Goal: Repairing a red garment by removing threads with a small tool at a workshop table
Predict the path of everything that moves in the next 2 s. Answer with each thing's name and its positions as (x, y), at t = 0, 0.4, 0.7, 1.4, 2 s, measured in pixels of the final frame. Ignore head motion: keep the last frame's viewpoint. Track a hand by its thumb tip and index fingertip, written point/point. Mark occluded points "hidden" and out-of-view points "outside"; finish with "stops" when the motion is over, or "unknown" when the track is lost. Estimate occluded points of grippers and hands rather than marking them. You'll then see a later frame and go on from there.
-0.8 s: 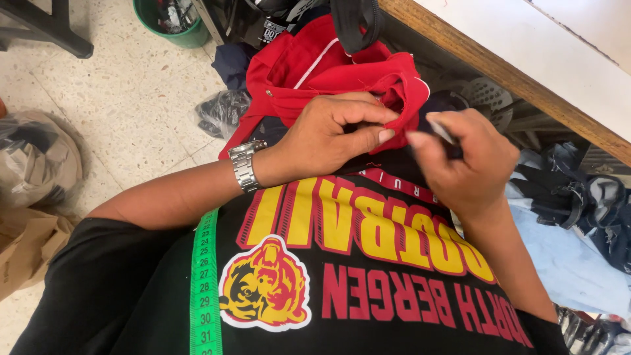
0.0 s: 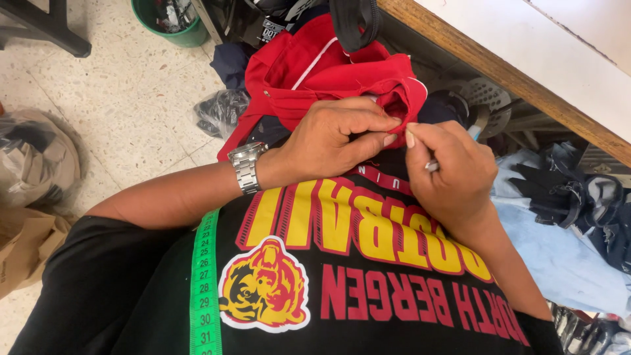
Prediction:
small metal thread snips: (436, 163) (448, 155) (437, 154) (461, 133) (416, 126)
right hand: (415, 132)/(409, 130) (415, 128)/(407, 130) (414, 126)/(410, 134) (465, 135)/(428, 121) (398, 133)/(409, 128)

